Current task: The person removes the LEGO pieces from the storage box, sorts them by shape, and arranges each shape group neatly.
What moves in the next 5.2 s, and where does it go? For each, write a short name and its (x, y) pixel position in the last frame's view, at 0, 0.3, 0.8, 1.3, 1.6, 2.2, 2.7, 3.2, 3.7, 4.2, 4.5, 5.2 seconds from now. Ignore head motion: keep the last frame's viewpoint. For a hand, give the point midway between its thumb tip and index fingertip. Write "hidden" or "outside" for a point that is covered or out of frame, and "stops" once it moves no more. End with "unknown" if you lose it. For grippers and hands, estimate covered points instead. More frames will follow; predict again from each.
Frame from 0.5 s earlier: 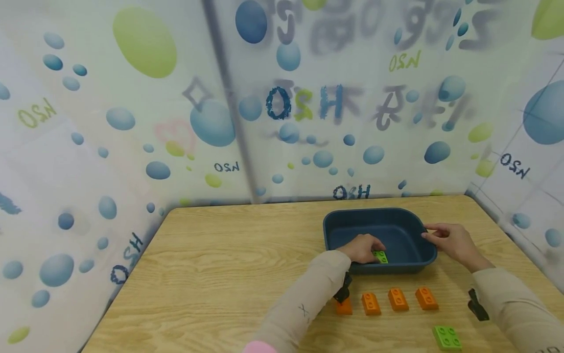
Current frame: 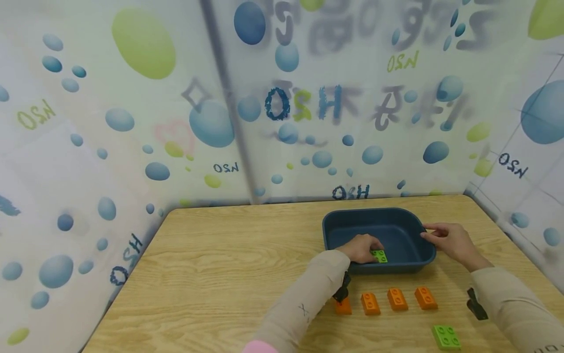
lime green square brick: (379, 256) (380, 253) (376, 247) (369, 245) (370, 248) (381, 266) (398, 309) (419, 345) (416, 344) stops
left hand: (377, 256) (377, 254) (375, 249) (368, 246) (369, 248) (381, 269) (397, 311) (419, 346) (416, 345) (416, 343) stops

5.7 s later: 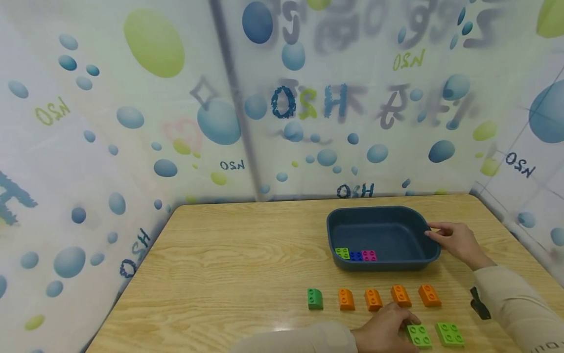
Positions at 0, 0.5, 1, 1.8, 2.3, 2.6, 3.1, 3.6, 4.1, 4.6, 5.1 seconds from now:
magenta square brick: (369, 256) (369, 256) (369, 256) (369, 256) (369, 256) (369, 256) (371, 255) (372, 255) (372, 253) (372, 250) (374, 239)
left hand: (417, 338) (419, 337) (415, 318) (379, 252) (369, 246) (372, 249) (370, 255) (370, 256) (371, 253) (370, 253) (374, 242)

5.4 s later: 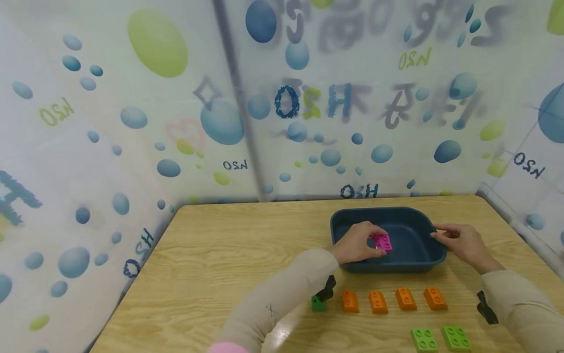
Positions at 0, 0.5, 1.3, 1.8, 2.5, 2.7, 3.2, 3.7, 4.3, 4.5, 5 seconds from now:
magenta square brick: (382, 242) (383, 261) (387, 314) (390, 332) (392, 336) stops
left hand: (382, 245) (383, 264) (389, 318) (393, 335) (394, 340) (391, 341) (389, 342) (390, 343) (391, 343) (390, 340) (365, 311)

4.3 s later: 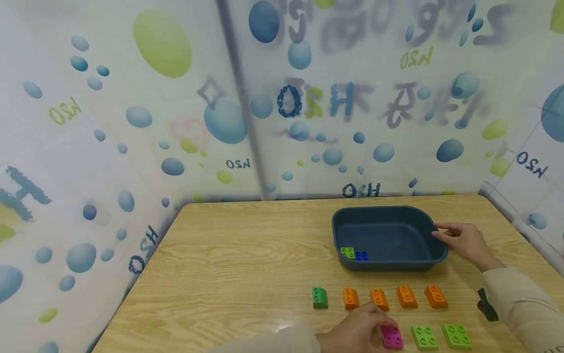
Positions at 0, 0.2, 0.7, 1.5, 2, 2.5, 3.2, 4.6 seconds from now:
blue square brick: (361, 256) (361, 256) (361, 256) (361, 256) (361, 256) (365, 254) (369, 251) (372, 247)
left hand: (391, 339) (390, 336) (365, 308) (358, 250) (364, 248) (366, 254) (370, 257) (372, 248)

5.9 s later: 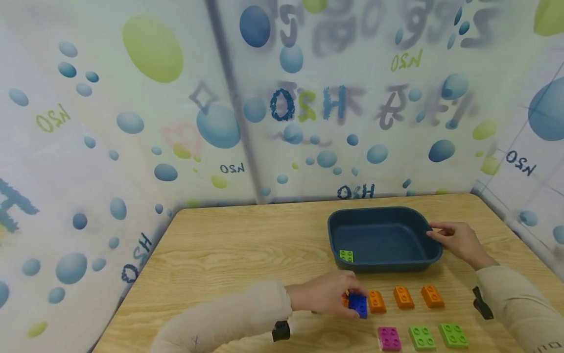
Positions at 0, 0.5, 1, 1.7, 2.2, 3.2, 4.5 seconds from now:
blue square brick: (358, 305) (354, 334) (355, 340) stops
left hand: (359, 308) (355, 337) (359, 343) (361, 343) (357, 340) (354, 344) (356, 254)

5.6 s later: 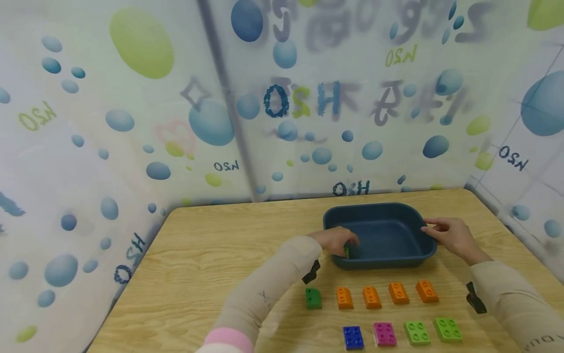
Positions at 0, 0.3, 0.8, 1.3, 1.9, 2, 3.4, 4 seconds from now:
lime green square brick: (346, 252) (347, 252) (357, 251) (360, 249) (361, 250) (361, 250) (356, 253) (337, 288)
left hand: (348, 251) (347, 252) (359, 252) (366, 251) (359, 251) (360, 251) (359, 257) (342, 292)

